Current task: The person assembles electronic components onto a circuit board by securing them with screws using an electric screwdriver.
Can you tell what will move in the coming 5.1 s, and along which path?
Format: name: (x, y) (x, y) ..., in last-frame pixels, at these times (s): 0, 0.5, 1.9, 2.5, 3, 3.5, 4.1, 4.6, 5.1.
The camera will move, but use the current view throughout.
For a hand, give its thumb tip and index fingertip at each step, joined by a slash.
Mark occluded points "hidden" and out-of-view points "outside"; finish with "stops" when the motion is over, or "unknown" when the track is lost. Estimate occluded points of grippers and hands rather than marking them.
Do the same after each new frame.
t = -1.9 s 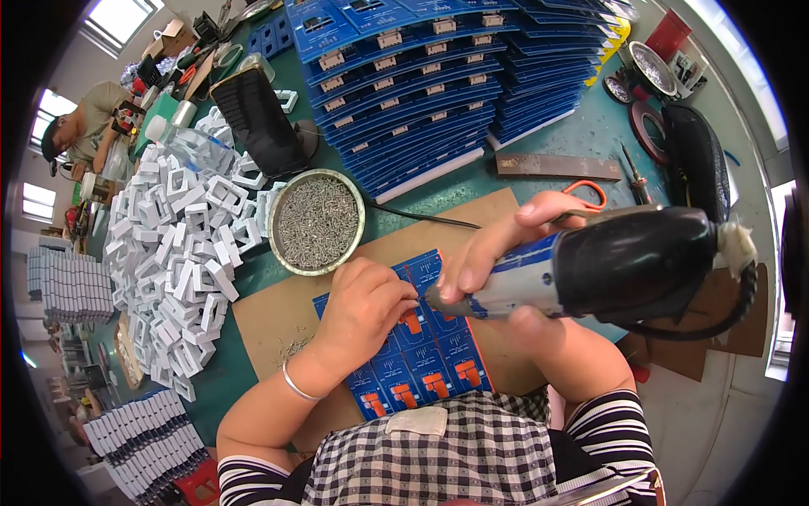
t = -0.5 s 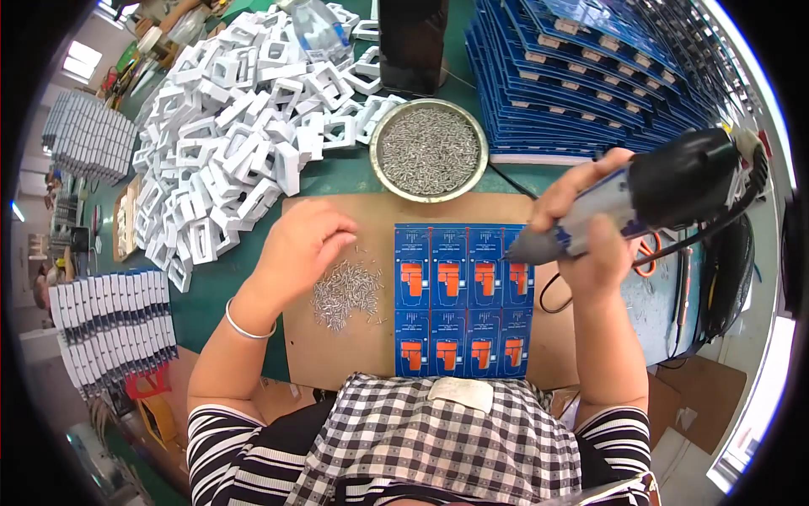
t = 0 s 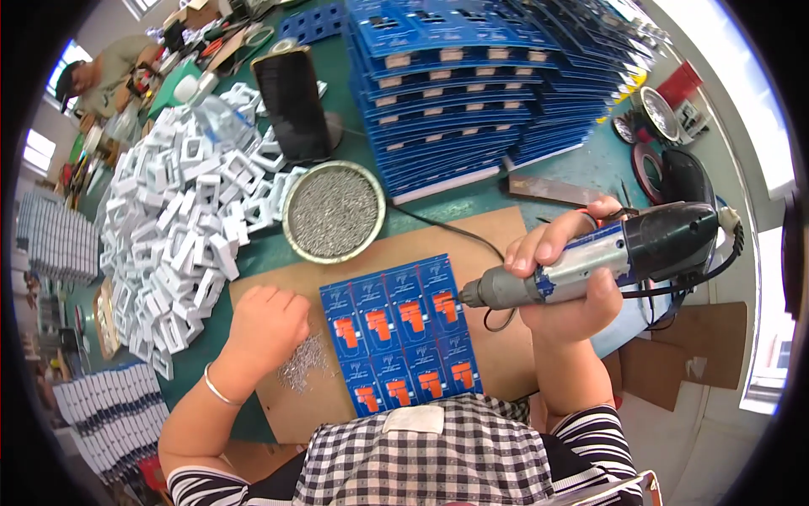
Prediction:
black and silver electric screwdriver: (604, 257) (609, 261) (520, 223) (630, 268) (635, 277) (603, 282) (549, 226) (587, 302) (453, 368)
left hand: (302, 319)/(301, 317) (413, 297)/(417, 289) (285, 304)/(282, 298) (363, 318)/(353, 310) (443, 293)/(443, 282) (445, 292)/(446, 281) (293, 285)/(291, 279) (315, 320)/(314, 320) (345, 355)/(344, 350)
right hand: (617, 275)/(591, 199) (594, 292)/(587, 187) (504, 260)/(491, 164) (631, 293)/(631, 202) (616, 301)/(618, 212) (516, 309)/(551, 214) (521, 247)/(528, 165) (622, 334)/(607, 217) (436, 416)/(451, 293)

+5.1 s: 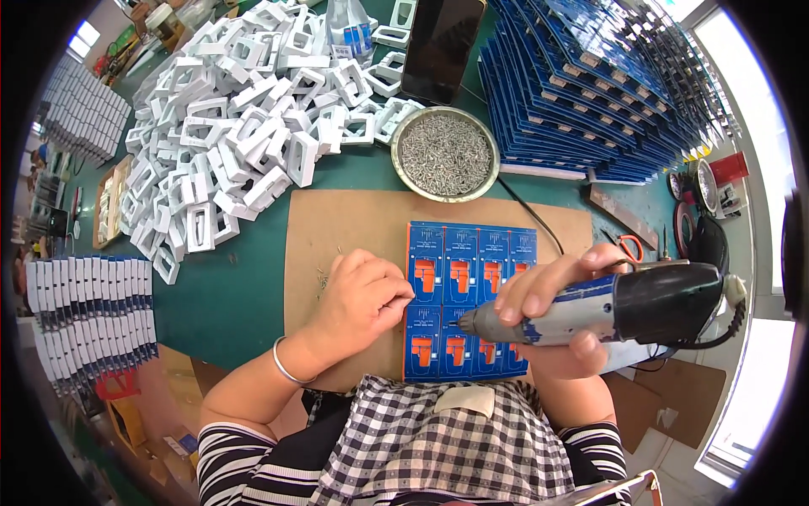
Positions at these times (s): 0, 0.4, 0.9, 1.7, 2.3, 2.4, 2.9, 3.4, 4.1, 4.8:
black and silver electric screwdriver: (599, 310) (579, 315) (552, 317) (491, 313) (568, 270) (597, 289) (626, 316) (600, 320) (551, 325) (628, 294)
left hand: (401, 303)/(405, 296) (399, 306)/(409, 296) (399, 302)/(407, 293) (359, 279)/(364, 270) (315, 268)/(314, 261) (319, 268)/(320, 258) (422, 309)/(430, 299) (429, 306)/(432, 296) (425, 303)/(426, 291) (335, 252)/(335, 241)
right hand: (587, 350)/(597, 251) (525, 353)/(558, 246) (476, 353)/(528, 242) (418, 348)/(461, 248) (559, 303)/(560, 206) (609, 330)/(608, 226) (596, 349)/(628, 270) (525, 350)/(579, 258) (471, 355)/(515, 268) (640, 320)/(638, 244)

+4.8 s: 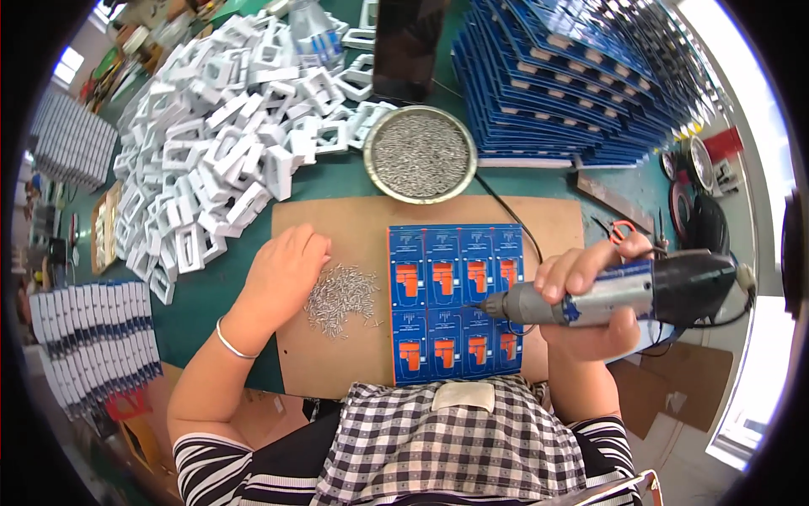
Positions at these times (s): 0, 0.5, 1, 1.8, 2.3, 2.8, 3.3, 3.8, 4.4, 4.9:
black and silver electric screwdriver: (619, 293) (632, 314) (632, 320) (605, 316) (553, 332) (552, 265) (642, 311) (649, 325) (628, 326) (616, 323)
left hand: (323, 261)/(321, 251) (310, 248)/(308, 238) (419, 310)/(426, 302) (426, 312)/(427, 301) (439, 312)/(431, 300) (327, 274)/(327, 265) (309, 261)/(308, 256) (436, 310)/(447, 301) (445, 310)/(450, 299) (447, 310)/(451, 297)
right hand: (632, 322)/(629, 238) (645, 340)/(640, 267) (634, 356)/(635, 276) (558, 362)/(589, 265) (478, 363)/(529, 276) (534, 299)/(538, 207) (643, 342)/(652, 256) (644, 362)/(656, 280) (583, 358)/(612, 275) (547, 353)/(590, 275)

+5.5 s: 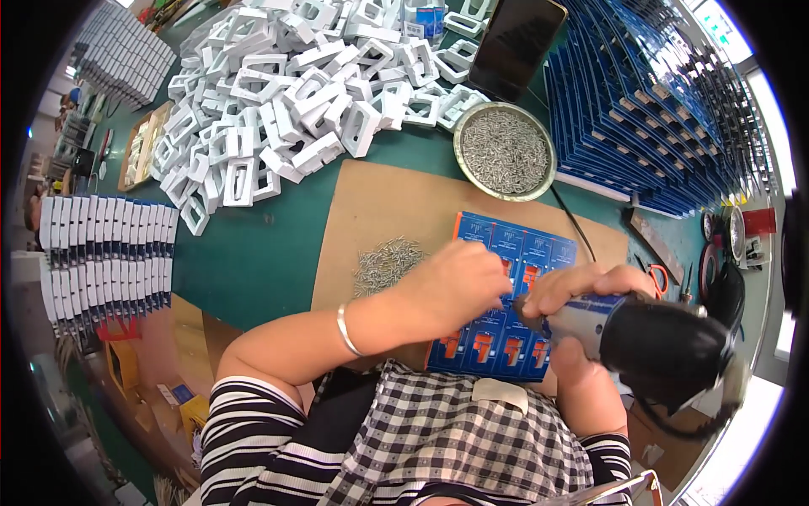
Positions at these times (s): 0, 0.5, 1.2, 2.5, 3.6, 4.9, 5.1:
black and silver electric screwdriver: (617, 334) (657, 327) (674, 350) (664, 353) (639, 331) (662, 314) (661, 332)
left hand: (492, 309)/(496, 300) (390, 239)/(395, 234) (371, 256)/(368, 249) (492, 305)/(503, 299) (505, 309)/(507, 297) (371, 245)/(375, 235) (371, 242)/(372, 239)
right hand: (535, 352)/(599, 282) (642, 355)/(661, 281) (665, 381)/(686, 312) (612, 368)/(665, 305) (602, 361)/(645, 276) (693, 327)/(688, 266) (687, 345)/(687, 284)

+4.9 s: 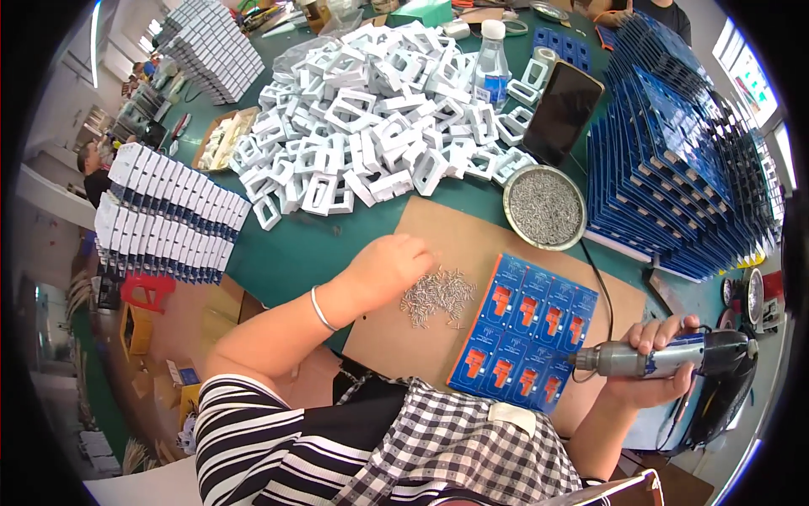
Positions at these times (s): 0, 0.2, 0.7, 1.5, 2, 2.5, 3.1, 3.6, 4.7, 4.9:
black and silver electric screwdriver: (665, 357) (663, 373) (661, 380) (680, 384) (678, 381) (679, 384) (675, 377) (648, 365) (685, 394) (685, 394)
left hand: (422, 269)/(427, 262) (421, 268)/(423, 265) (416, 261)/(422, 258) (524, 338)/(536, 334) (532, 339)/(543, 335) (534, 340)/(547, 336) (538, 341)/(548, 338) (533, 344)/(546, 337) stops
right hand: (693, 368)/(693, 315) (686, 384)/(691, 330) (692, 395)/(695, 340) (673, 408)/(694, 347) (670, 400)/(689, 343) (667, 403)/(688, 343) (639, 385)/(671, 334) (590, 377)/(641, 318) (689, 410)/(698, 357) (680, 410)/(693, 359)

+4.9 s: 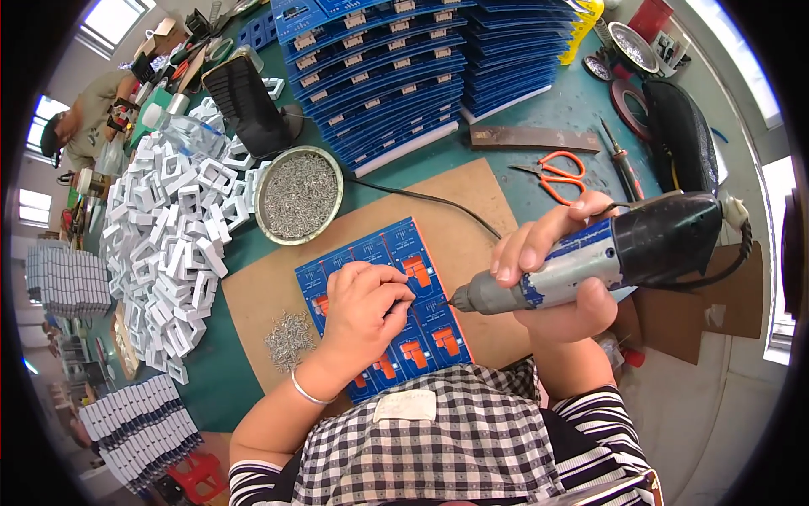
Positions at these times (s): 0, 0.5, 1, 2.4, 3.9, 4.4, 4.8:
black and silver electric screwdriver: (597, 257) (552, 301) (536, 288) (534, 293) (500, 213) (565, 288) (615, 262)
left hand: (400, 308)/(404, 298) (408, 305)/(411, 295) (410, 304)/(413, 293) (410, 303)/(413, 292) (284, 311)/(280, 304) (277, 317)/(275, 311) (419, 297)/(424, 290)
right hand: (602, 288)/(575, 198) (462, 346)/(486, 243) (452, 337)/(472, 237) (456, 346)/(487, 233) (516, 223)/(484, 154) (554, 336)/(559, 209) (626, 294)/(602, 199)

